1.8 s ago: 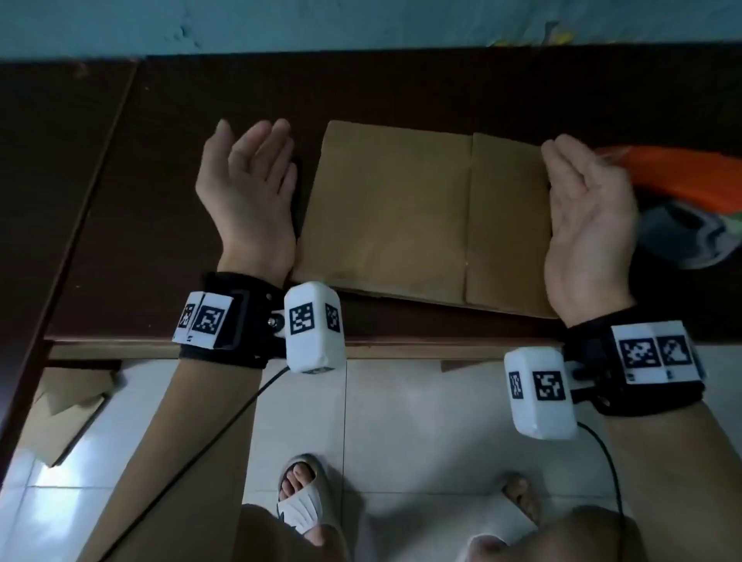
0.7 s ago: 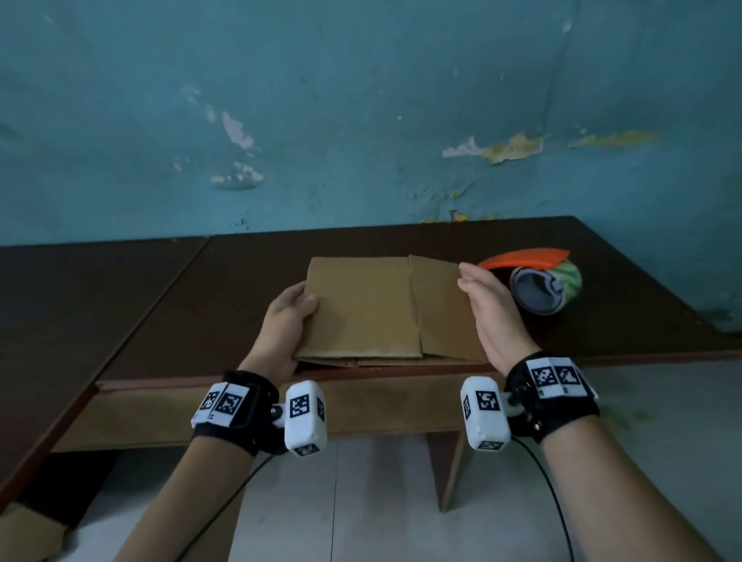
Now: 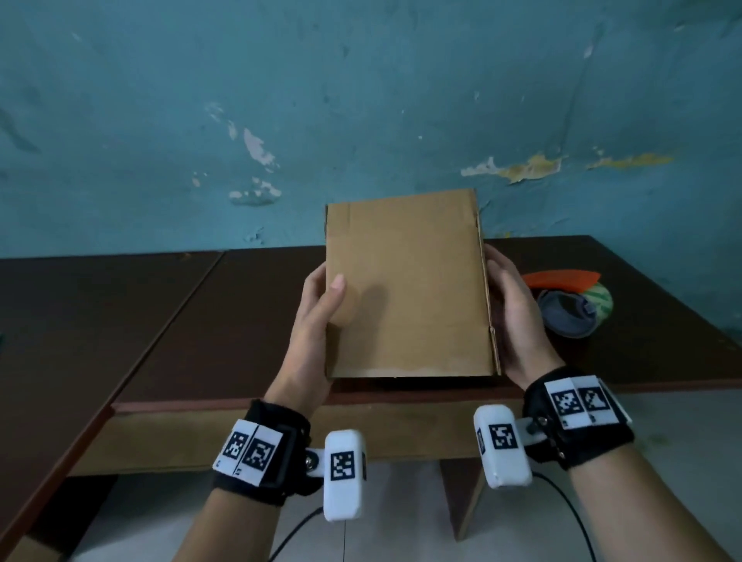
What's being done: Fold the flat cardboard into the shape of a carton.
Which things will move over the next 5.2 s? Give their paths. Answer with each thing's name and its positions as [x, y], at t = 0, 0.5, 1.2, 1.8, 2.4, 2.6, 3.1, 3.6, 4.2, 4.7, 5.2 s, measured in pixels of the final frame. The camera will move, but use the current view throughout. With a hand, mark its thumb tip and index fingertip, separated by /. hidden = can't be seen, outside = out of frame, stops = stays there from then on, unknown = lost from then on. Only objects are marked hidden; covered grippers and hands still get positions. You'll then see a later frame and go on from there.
brown cardboard carton: [409, 286] [413, 278] [425, 302] [425, 304] [430, 303] [429, 305] [430, 303] [429, 305] stops
left hand: [347, 281]/[345, 264] [324, 263]/[353, 251] [348, 271]/[360, 253] [331, 225]/[332, 198] [355, 230]/[382, 227] [358, 233]/[383, 226] [371, 253]/[397, 219] [379, 260]/[398, 231] [367, 266]/[385, 244] [368, 259]/[389, 241] [364, 251]/[368, 242]
right hand: [489, 261]/[479, 246] [474, 259]/[482, 215] [543, 242]/[507, 215] [516, 251]/[501, 218] [513, 248]/[502, 223] [515, 249]/[500, 226] [519, 253]/[500, 224] [518, 249]/[504, 222] [514, 247]/[486, 235] [516, 247]/[469, 236] [513, 249]/[485, 245]

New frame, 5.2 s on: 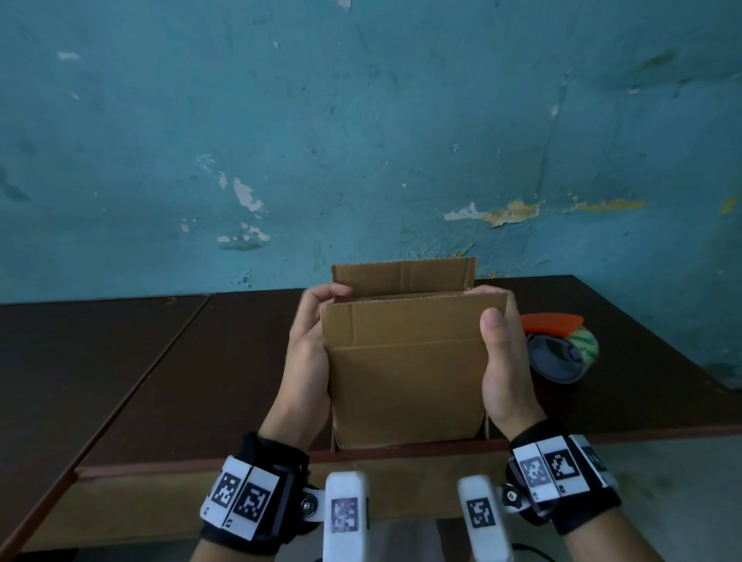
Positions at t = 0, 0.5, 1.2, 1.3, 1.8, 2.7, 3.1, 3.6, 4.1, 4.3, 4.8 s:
brown cardboard carton: [408, 356] [409, 355] [406, 356] [406, 357] [409, 356] [411, 364] [404, 375] stops
orange tape dispenser with tape roll: [556, 343] [556, 343] [556, 343] [556, 343] [556, 343] [556, 343] [556, 343] [556, 343] [556, 343] [539, 343] [574, 292]
left hand: [346, 303]/[351, 293] [354, 303]/[326, 269] [350, 311]/[328, 270] [351, 310]/[329, 270] [357, 313]/[336, 266] [343, 311]/[355, 285] [346, 330]/[360, 319] [345, 340]/[358, 320] stops
right hand: [492, 303]/[467, 294] [494, 302]/[467, 307] [486, 313]/[475, 287] [484, 313]/[475, 287] [466, 307]/[484, 259] [468, 310]/[454, 292] [456, 326]/[442, 324] [455, 336]/[440, 329] [547, 318]/[579, 294] [550, 346]/[584, 322] [591, 298]/[596, 295]

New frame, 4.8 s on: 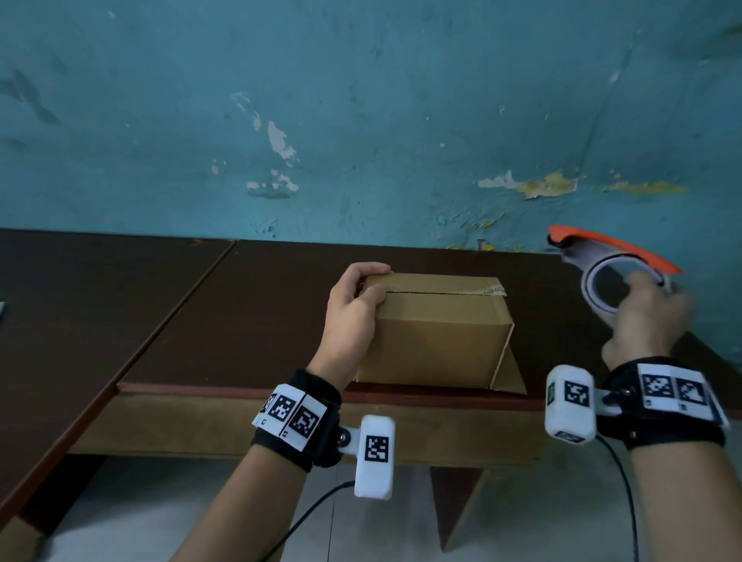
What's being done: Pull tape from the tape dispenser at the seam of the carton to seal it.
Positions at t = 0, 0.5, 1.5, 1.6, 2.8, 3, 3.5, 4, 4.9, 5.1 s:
brown cardboard carton: [437, 330] [438, 331] [425, 334] stops
orange tape dispenser with tape roll: [614, 265] [456, 224] [413, 253] [406, 257] [393, 262] stops
left hand: [377, 289]/[390, 271] [384, 291]/[395, 272] [358, 282]/[367, 281] [349, 299]/[356, 303] [344, 312]/[349, 333] [357, 308]/[358, 336] [358, 309]/[350, 338] [357, 310]/[350, 336] [365, 305]/[353, 322] [359, 307]/[356, 314]
right hand: [629, 275]/[632, 274] [479, 235]/[478, 230] [435, 256]/[433, 241] [426, 262]/[428, 245] [427, 287]/[423, 247] [427, 285]/[423, 248] [424, 284]/[423, 246] [422, 286]/[421, 246] [423, 287]/[423, 252] [425, 286]/[424, 252]

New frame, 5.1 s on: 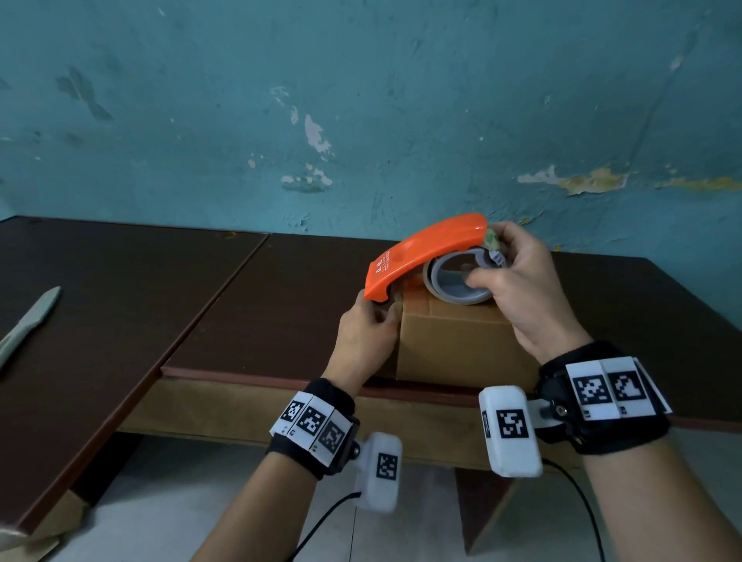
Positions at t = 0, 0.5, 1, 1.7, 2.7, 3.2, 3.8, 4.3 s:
brown cardboard carton: [461, 334] [466, 333] [470, 333] [475, 332] [482, 332] stops
orange tape dispenser with tape roll: [441, 255] [440, 255] [439, 254] [456, 250] [497, 242] stops
left hand: [395, 302]/[390, 309] [409, 328]/[419, 295] [440, 296]/[439, 279] [438, 299]/[437, 281] [440, 302]/[432, 275] [442, 300]/[421, 271] [422, 293]/[411, 272] [437, 311]/[409, 274]
right hand: [466, 282]/[466, 247] [465, 283]/[465, 248] [467, 270]/[463, 246] [469, 254]/[488, 222] [515, 258]/[521, 230] [522, 250]/[534, 200] [527, 244]/[534, 204] [529, 241]/[532, 207]

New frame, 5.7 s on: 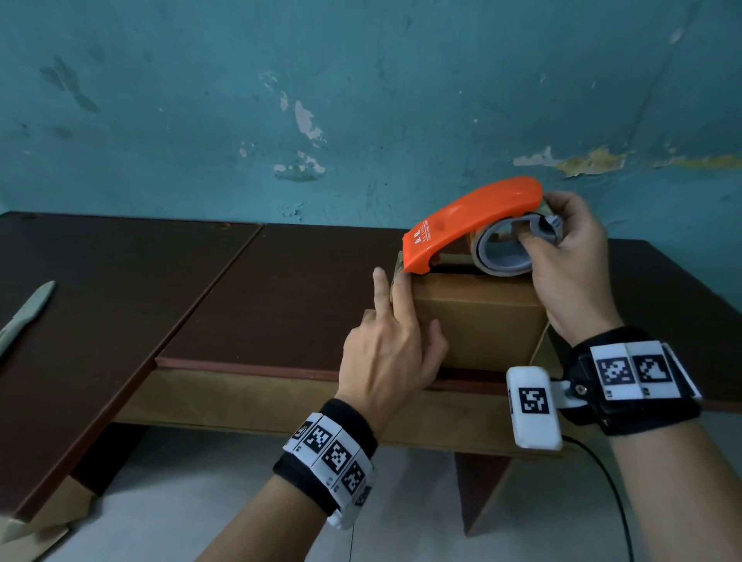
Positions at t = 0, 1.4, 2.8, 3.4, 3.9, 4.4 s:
orange tape dispenser with tape roll: [487, 225] [490, 230] [505, 232] [501, 238] [511, 229] [514, 236]
left hand: [432, 326]/[398, 285] [432, 318]/[409, 268] [439, 286]/[417, 254] [442, 286]/[417, 255] [441, 287]/[419, 254] [427, 276]/[425, 267]
right hand: [510, 222]/[528, 198] [516, 227]/[528, 205] [555, 239]/[530, 205] [517, 254]/[518, 250] [555, 240]/[554, 255] [559, 245]/[547, 243]

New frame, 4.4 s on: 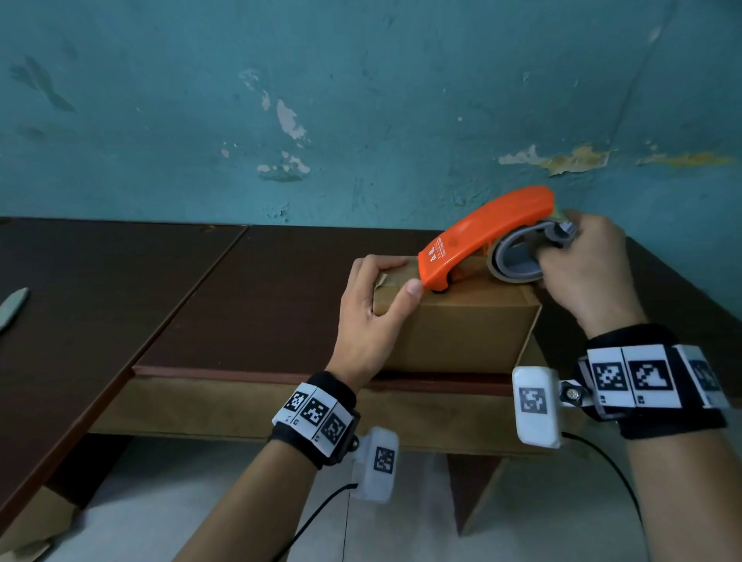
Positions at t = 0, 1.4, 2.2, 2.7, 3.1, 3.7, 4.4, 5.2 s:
orange tape dispenser with tape roll: [499, 234] [502, 236] [503, 237] [511, 237] [538, 237] [540, 234] [536, 224] [562, 225]
left hand: [410, 276]/[409, 267] [378, 259]/[398, 243] [407, 270]/[408, 272] [410, 268]/[408, 274] [411, 267]/[407, 273] [416, 262]/[398, 245] [509, 347]/[453, 235] [496, 317]/[460, 247]
right hand: [543, 243]/[531, 241] [540, 248]/[535, 250] [539, 248]/[528, 244] [541, 250]/[535, 235] [584, 255]/[568, 231] [596, 243]/[573, 214] [543, 236]/[550, 224] [584, 243]/[585, 213]

